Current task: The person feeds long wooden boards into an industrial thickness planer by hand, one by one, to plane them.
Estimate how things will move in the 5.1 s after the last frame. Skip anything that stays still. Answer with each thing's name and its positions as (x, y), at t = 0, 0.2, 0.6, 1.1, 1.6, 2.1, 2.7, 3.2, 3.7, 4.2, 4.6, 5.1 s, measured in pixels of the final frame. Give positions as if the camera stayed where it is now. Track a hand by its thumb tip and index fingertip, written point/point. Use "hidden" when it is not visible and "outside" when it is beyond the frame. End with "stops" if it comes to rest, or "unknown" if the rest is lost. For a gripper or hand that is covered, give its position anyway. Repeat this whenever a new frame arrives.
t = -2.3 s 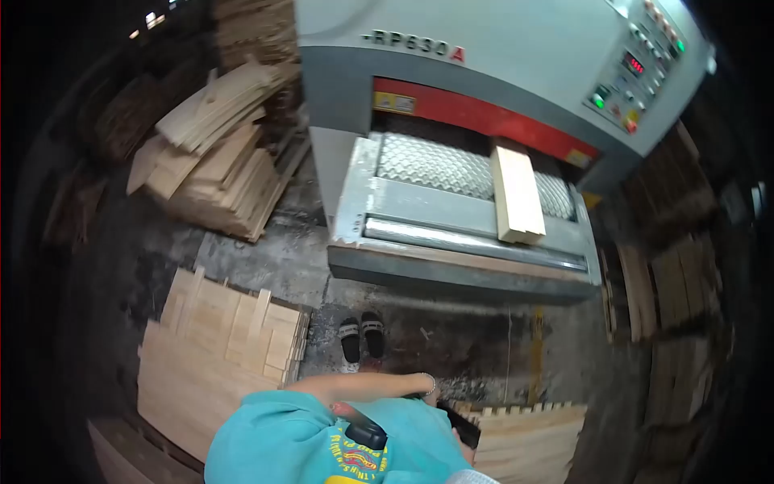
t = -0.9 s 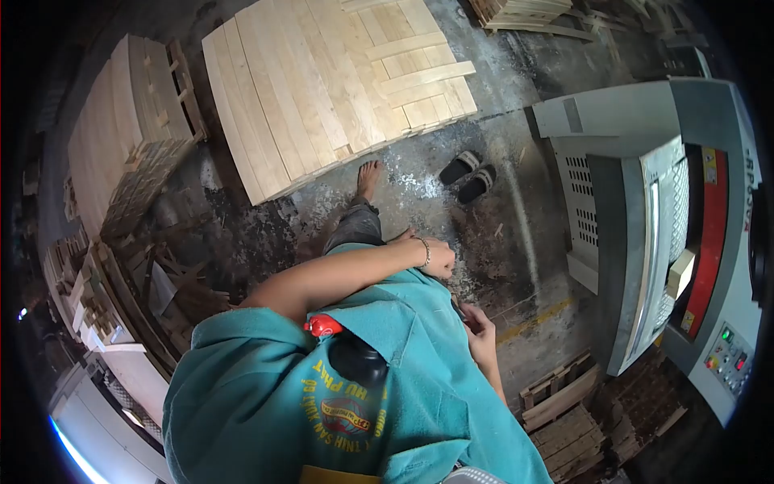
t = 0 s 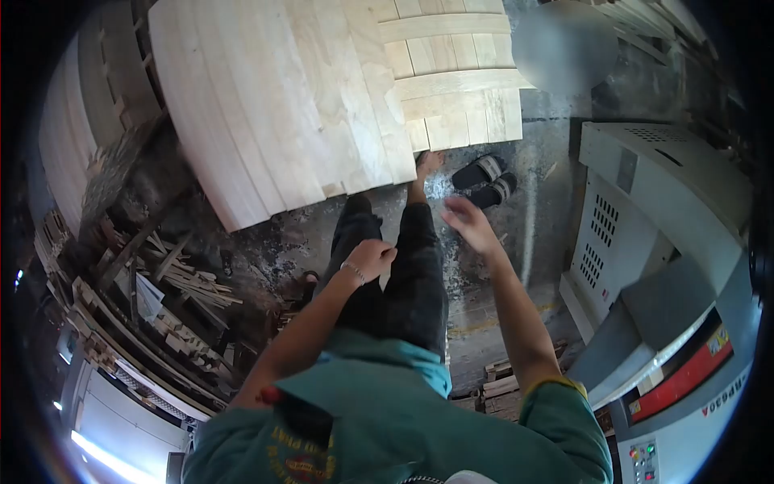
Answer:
bundle of pale wooden boards: (366, 75) (384, 75) (418, 73) (478, 281) (571, 394) (542, 443) (560, 465) (576, 457) (581, 448) (587, 440) (596, 431) (606, 420)
left hand: (394, 251)/(387, 254) (383, 220)/(377, 228) (357, 154)/(370, 166) (441, 192)/(459, 200) (565, 320)/(578, 324) (552, 409)/(546, 422) (511, 349)/(502, 341) (415, 271)/(408, 263) (445, 289)/(440, 285) (448, 291)/(444, 289) (440, 284)/(438, 281) (409, 294)/(405, 286)
right hand: (443, 216)/(444, 202) (398, 153)/(409, 125) (444, 203)/(451, 177) (463, 402)/(480, 375) (448, 448)/(485, 446) (417, 456)/(436, 462) (490, 461)/(497, 468) (534, 455)/(536, 459) (547, 450)/(547, 454) (559, 446)/(558, 450) (570, 440)/(568, 445) (583, 434)/(580, 440)

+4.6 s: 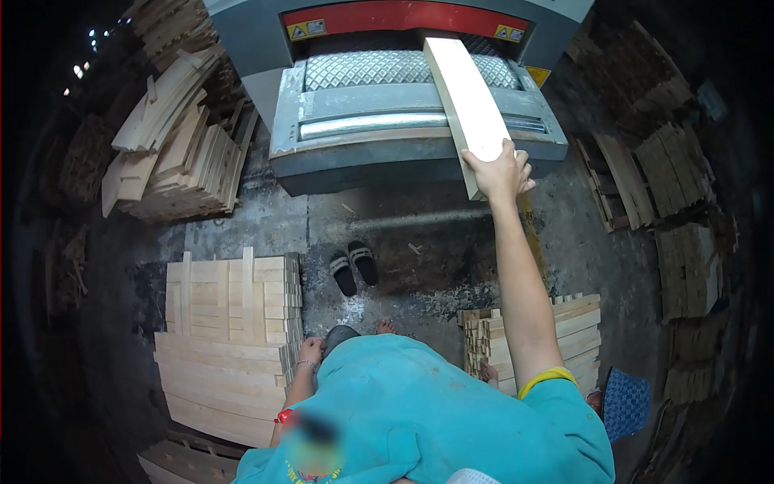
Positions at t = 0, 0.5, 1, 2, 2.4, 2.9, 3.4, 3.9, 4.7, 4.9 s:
bundle of pale wooden boards: (469, 106) (466, 95) (462, 85) (456, 74) (451, 70) (443, 53) stops
bundle of pale wooden boards: hidden hidden hidden (216, 355) (216, 355) (216, 355) (219, 344) (237, 339) (284, 277) (345, 259)
left hand: (319, 338)/(321, 339) (318, 362)/(319, 362) (316, 379)/(318, 377) (307, 397)/(309, 396) (295, 399)/(300, 398) (257, 371)/(265, 370) (254, 381)/(261, 379) (238, 350)/(250, 340) (263, 281)/(287, 263) (319, 250)/(346, 237)
right hand: (468, 157)/(508, 142) (456, 138)/(498, 124) (452, 125)/(491, 110) (445, 94)/(480, 83) (409, 89)/(434, 74) (260, 339)/(267, 333) (263, 353)/(270, 339) (299, 361)/(312, 335) (419, 390)/(437, 339) (446, 400)/(480, 356)

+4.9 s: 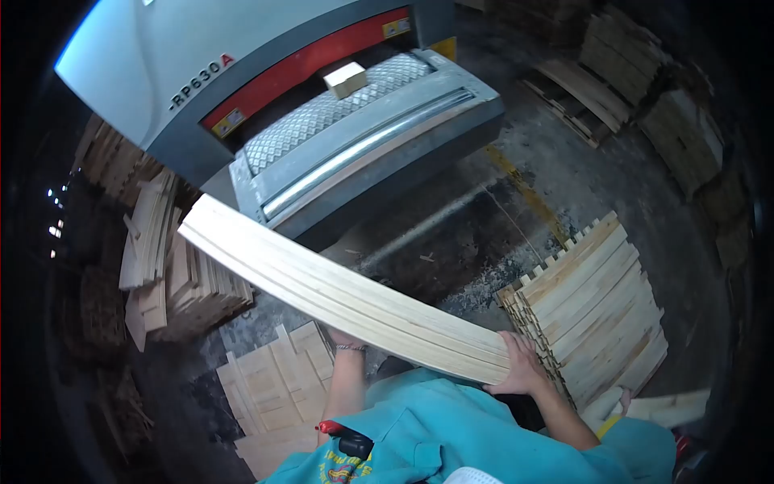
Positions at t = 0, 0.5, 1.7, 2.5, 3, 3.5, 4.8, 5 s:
bundle of pale wooden boards: (342, 302) (437, 196) (412, 130) (400, 128) (393, 122) (376, 113) (382, 108) (384, 107)
left hand: (322, 304)/(339, 283) (435, 210)/(458, 200) (334, 320)/(338, 323) (338, 302)/(341, 307) (336, 306)/(340, 309) (334, 323)/(336, 327) (404, 420)/(405, 421) (397, 416)/(399, 416)
right hand: (490, 386)/(503, 332) (510, 385)/(558, 344) (495, 279)/(537, 228) (467, 241)/(507, 193) (454, 220)/(491, 171) (434, 200)/(461, 150) (401, 158)/(422, 126) (397, 153)/(419, 123)

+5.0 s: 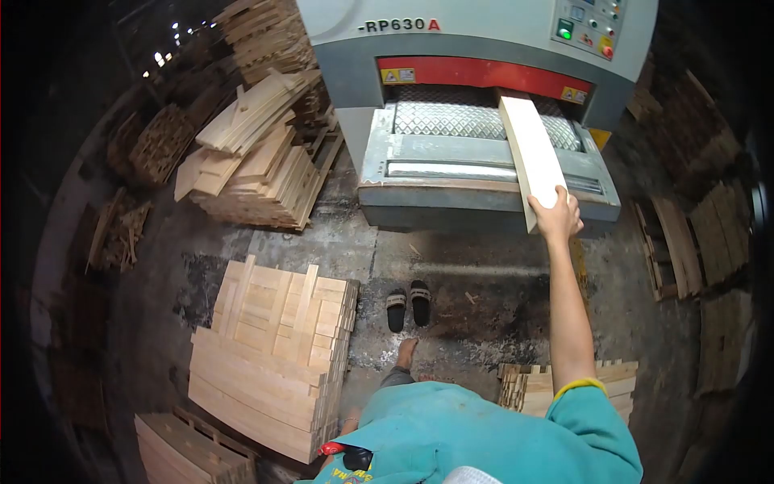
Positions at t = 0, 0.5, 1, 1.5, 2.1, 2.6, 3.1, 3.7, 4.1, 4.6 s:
bundle of pale wooden boards: (535, 155) (531, 147) (530, 140) (523, 124) stops
bundle of pale wooden boards: hidden hidden hidden hidden hidden (252, 363) (242, 352) (245, 348) (273, 350) (324, 344)
right hand: (532, 199)/(560, 188) (528, 184)/(553, 175) (525, 173)/(547, 161) (447, 365)/(454, 365) (461, 355)/(464, 357) (395, 371)/(400, 365) (294, 370)/(308, 363) (294, 368)/(306, 361) (340, 375)/(359, 367) (424, 402)/(439, 373)

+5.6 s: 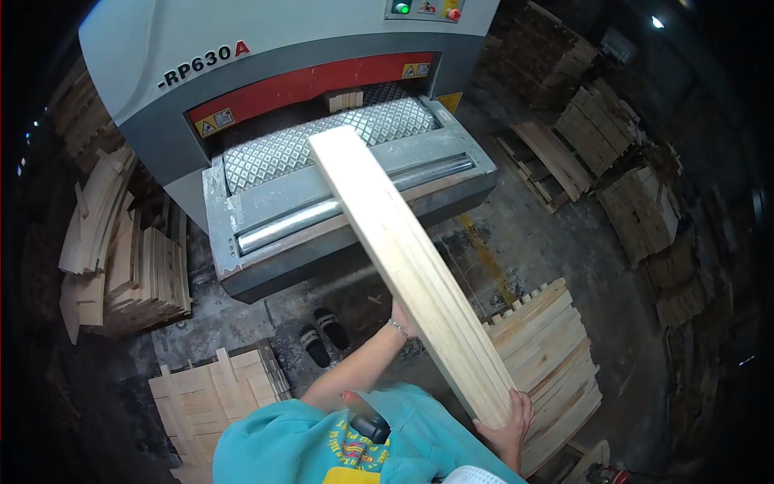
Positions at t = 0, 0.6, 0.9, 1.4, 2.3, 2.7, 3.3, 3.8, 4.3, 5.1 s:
bundle of pale wooden boards: (414, 269) (405, 196) (399, 189) (390, 186) (394, 180) (403, 182) (395, 168) (387, 162) (380, 147) (375, 132)
left hand: (405, 275)/(433, 271) (371, 272)/(387, 280) (309, 345)/(312, 350) (297, 351)/(300, 353) (298, 353)/(301, 355) (300, 357)/(299, 359) (306, 355)/(306, 358) (312, 355)/(314, 356) (295, 406)/(298, 405) (373, 474)/(377, 471)
right hand: (477, 423)/(513, 391) (464, 331)/(497, 293) (457, 316)/(489, 279) (444, 296)/(476, 260) (427, 258)/(461, 226) (417, 241)/(454, 213) (406, 219)/(441, 194) (395, 202)/(432, 179) (380, 190)/(413, 166) (357, 183)/(373, 158)

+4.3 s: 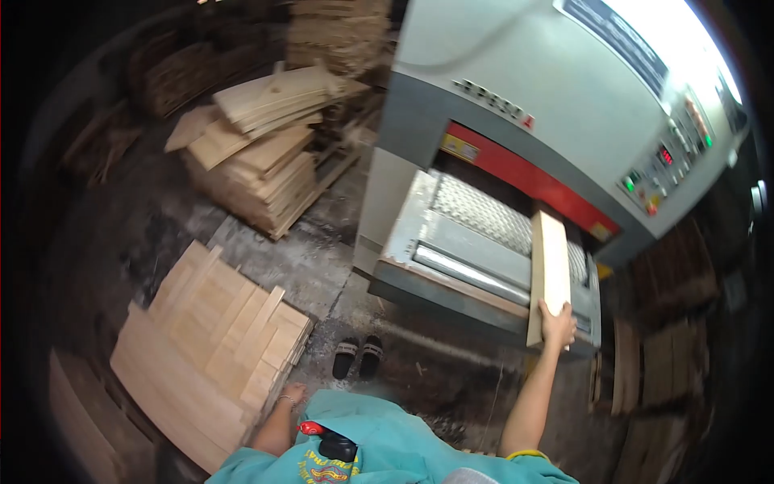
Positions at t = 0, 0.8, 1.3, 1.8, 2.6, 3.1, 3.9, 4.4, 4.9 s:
bundle of pale wooden boards: (550, 272) (553, 256) (552, 238) stops
bundle of pale wooden boards: hidden (185, 373) (185, 373) (189, 371) (210, 379) (262, 407) (464, 403) (538, 386) (559, 337)
left hand: (307, 386)/(307, 387) (301, 482)/(304, 482) (271, 472)/(274, 473) (250, 443)/(253, 444) (220, 391)/(234, 389) (239, 390)/(255, 385) (448, 387)/(467, 389) (520, 384)/(532, 394) (540, 332)/(555, 343)
right hand: (540, 304)/(568, 305) (532, 287)/(551, 279) (320, 452)/(322, 444) (234, 412)/(241, 398) (293, 450)/(302, 431) (355, 479)/(367, 447) outside outside outside

